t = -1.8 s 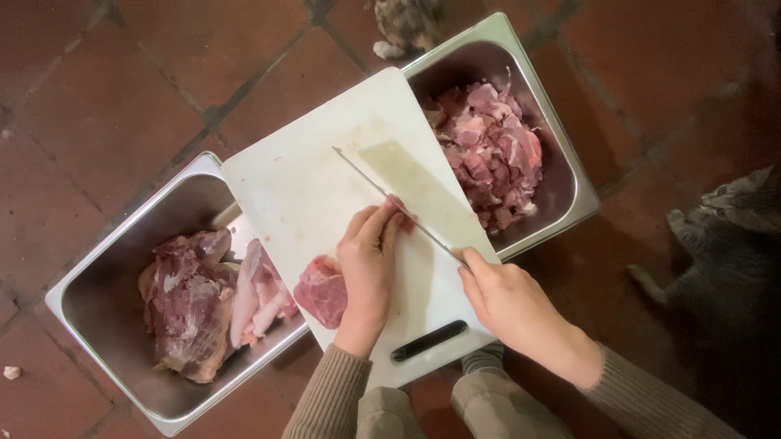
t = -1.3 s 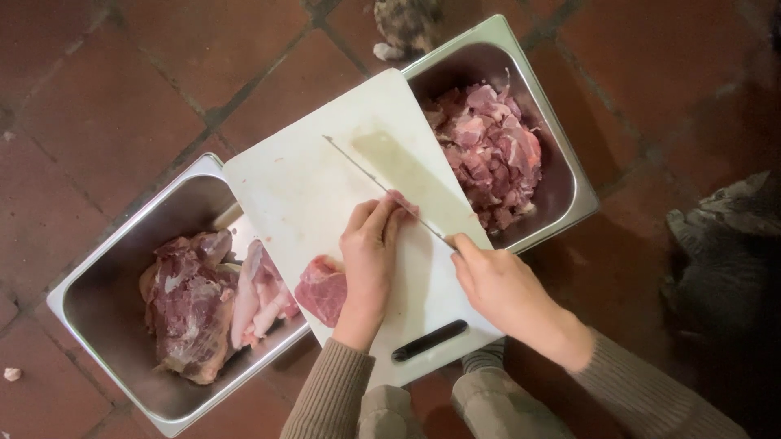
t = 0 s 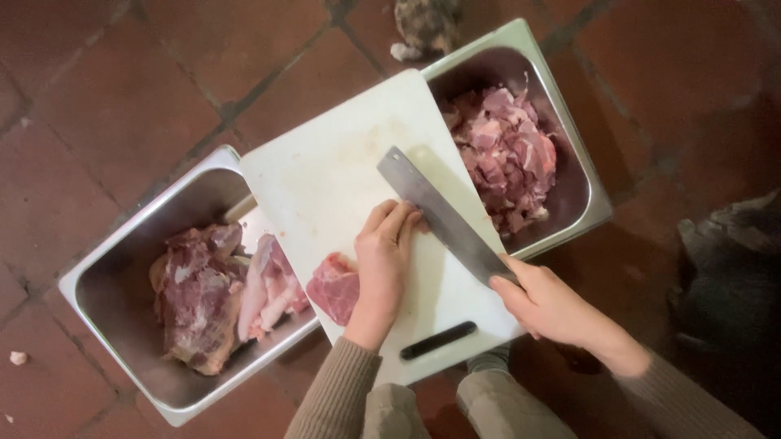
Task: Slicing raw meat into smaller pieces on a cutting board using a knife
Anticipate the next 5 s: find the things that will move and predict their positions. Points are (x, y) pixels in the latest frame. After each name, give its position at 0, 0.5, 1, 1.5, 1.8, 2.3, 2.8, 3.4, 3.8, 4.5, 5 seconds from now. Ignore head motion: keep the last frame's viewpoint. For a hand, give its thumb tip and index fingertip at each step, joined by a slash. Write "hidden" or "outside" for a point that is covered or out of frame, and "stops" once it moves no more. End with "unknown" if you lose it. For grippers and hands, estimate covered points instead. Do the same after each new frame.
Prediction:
long steel kitchen knife: (456, 232) (496, 197) (530, 184) (521, 197) (497, 207) (454, 263) (448, 255) (473, 221) (438, 262) (390, 214) (529, 186)
rounded chunk of raw red meat: (334, 289) (334, 289) (387, 308) (422, 258) (418, 234) (419, 233) (411, 232) (401, 235) (404, 235) (400, 245) (398, 247)
left hand: (418, 213)/(421, 212) (415, 242)/(410, 221) (391, 290)/(372, 284) (389, 237)/(392, 233) (408, 266)/(394, 229) (424, 230)/(415, 229) (416, 235)/(406, 218) (401, 238)/(394, 235) (401, 242)/(397, 230) (412, 248)/(401, 231) (400, 253)/(395, 210)
right hand: (495, 277)/(495, 294) (515, 252)/(524, 255) (550, 260)/(552, 267) (535, 272)/(541, 294) (522, 285)/(532, 306) (516, 336)/(515, 314) (507, 320)/(500, 301) (520, 288)/(515, 260) (509, 322)/(511, 325) (450, 274)/(444, 265) (548, 276)/(553, 276)

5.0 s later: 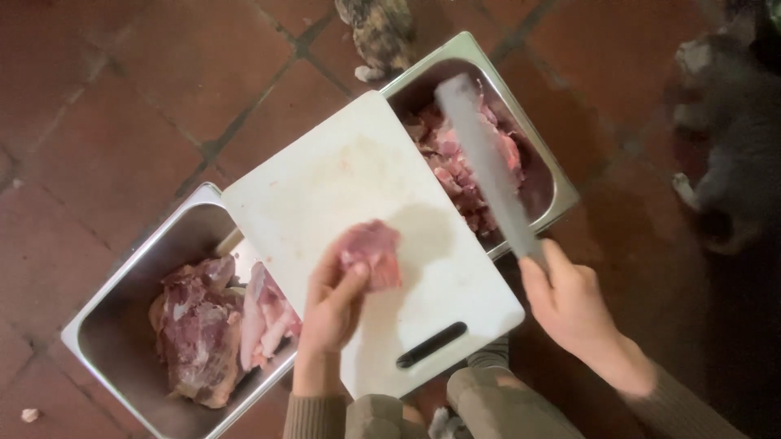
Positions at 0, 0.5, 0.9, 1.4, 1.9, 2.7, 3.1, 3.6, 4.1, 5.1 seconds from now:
long steel kitchen knife: (495, 183) (441, 241) (407, 241) (425, 255) (434, 244) (408, 256) (417, 227) (442, 206) (394, 259) (430, 216)
rounded chunk of raw red meat: (372, 255) (403, 244) (396, 238) (389, 238) (388, 244) (385, 244) (343, 252) (392, 247) (387, 253) (382, 248)
left hand: (376, 261)/(369, 221) (393, 248)/(382, 228) (396, 245)/(384, 224) (385, 246)/(382, 230) (377, 260)/(372, 242) (381, 253)/(368, 231) (320, 262)/(321, 241) (403, 268)/(403, 242) (395, 261)/(379, 244) (388, 262)/(369, 250)
right hand: (524, 266)/(531, 265) (494, 294)/(487, 284) (468, 296)/(462, 282) (488, 314)/(482, 299) (484, 300)/(489, 304) (476, 311)/(463, 293) (469, 273)/(465, 266) (494, 276)/(483, 243) (465, 307)/(452, 282) (484, 275)/(473, 255)

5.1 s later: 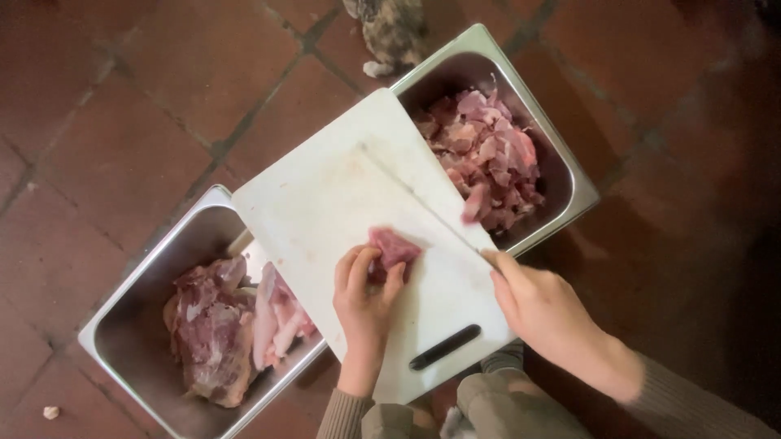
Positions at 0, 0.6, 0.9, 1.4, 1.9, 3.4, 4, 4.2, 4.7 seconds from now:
long steel kitchen knife: (439, 217) (369, 241) (439, 275) (397, 249) (461, 220) (443, 231) (391, 247) (436, 266) (475, 206)
rounded chunk of raw red meat: (390, 250) (387, 253) (385, 255) (372, 253) (403, 248) (399, 247) (395, 249) (396, 246) (393, 252)
left hand: (398, 264)/(378, 253) (393, 269)/(374, 241) (388, 268)/(374, 246) (376, 271)/(363, 264) (368, 254)/(366, 239) (399, 258)/(389, 244) (403, 259)/(387, 238) (404, 259)/(387, 237) (429, 265)/(387, 236)
right hand: (496, 277)/(484, 256) (458, 287)/(435, 268) (506, 325)/(515, 326) (454, 279)/(459, 286) (516, 282)/(524, 291) (502, 288)/(502, 281) (469, 293)/(461, 287) (521, 319)/(508, 316) (508, 261)/(508, 253)

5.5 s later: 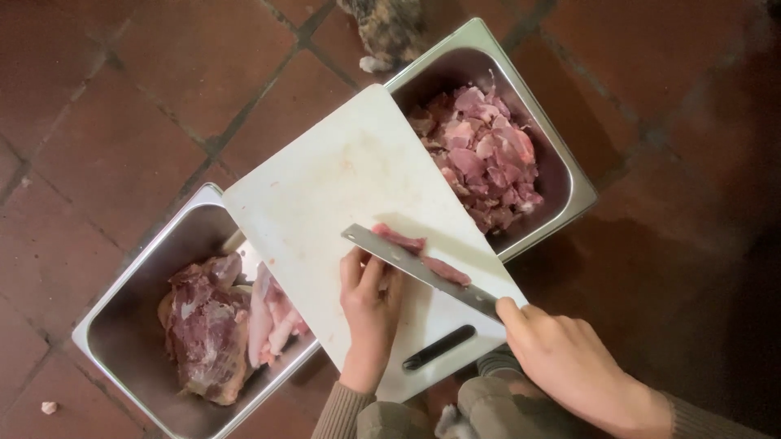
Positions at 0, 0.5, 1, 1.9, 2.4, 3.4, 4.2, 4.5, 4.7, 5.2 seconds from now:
long steel kitchen knife: (436, 279) (429, 265) (374, 228) (426, 255) (406, 200) (411, 264) (493, 176) (442, 235) (421, 268) (396, 260)
rounded chunk of raw red meat: (388, 254) (386, 257) (389, 243) (384, 258) (384, 255) (382, 255) (380, 267) (381, 250) (371, 249) (371, 247)
long strip of raw meat: hidden hidden hidden (429, 191) (429, 191) (429, 191) (454, 184) stops
left hand: (398, 263)/(387, 247) (401, 257)/(386, 241) (404, 263)/(386, 248) (395, 264)/(380, 259) (397, 264)/(379, 261) (398, 260)/(382, 245) (387, 284)/(372, 242) (370, 261)/(359, 246) (373, 259)/(363, 250) (372, 252)/(365, 250)
right hand: (523, 328)/(520, 327) (509, 314)/(489, 295) (443, 265)/(434, 252) (507, 306)/(508, 309) (480, 262)/(473, 258) (487, 316)/(470, 302) (537, 248)/(552, 259) (503, 289)/(501, 290) (508, 309)/(506, 317) (485, 301)/(471, 288)

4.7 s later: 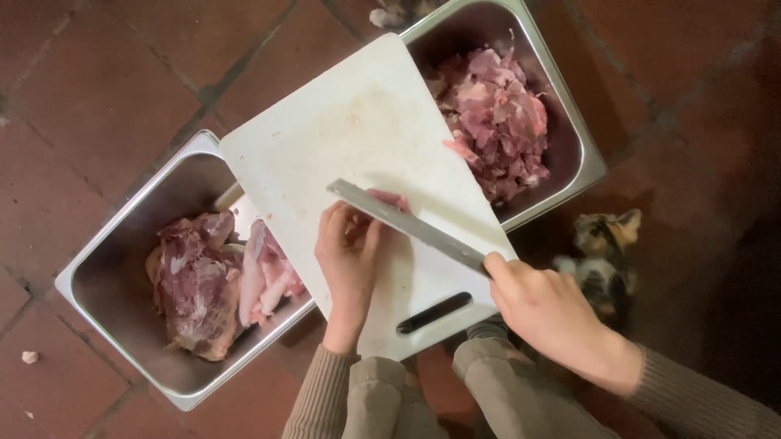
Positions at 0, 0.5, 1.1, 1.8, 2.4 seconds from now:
long steel kitchen knife: (425, 232) (400, 222) (399, 212) (421, 234) (370, 206)
left hand: (377, 219)/(367, 209) (376, 212)/(369, 210) (391, 211)/(381, 196) (378, 216)/(368, 213) (380, 215)/(372, 202)
right hand: (509, 277)/(507, 283) (487, 268)/(474, 254) (471, 259)/(460, 253) (499, 283)/(501, 283) (453, 255)/(434, 236)

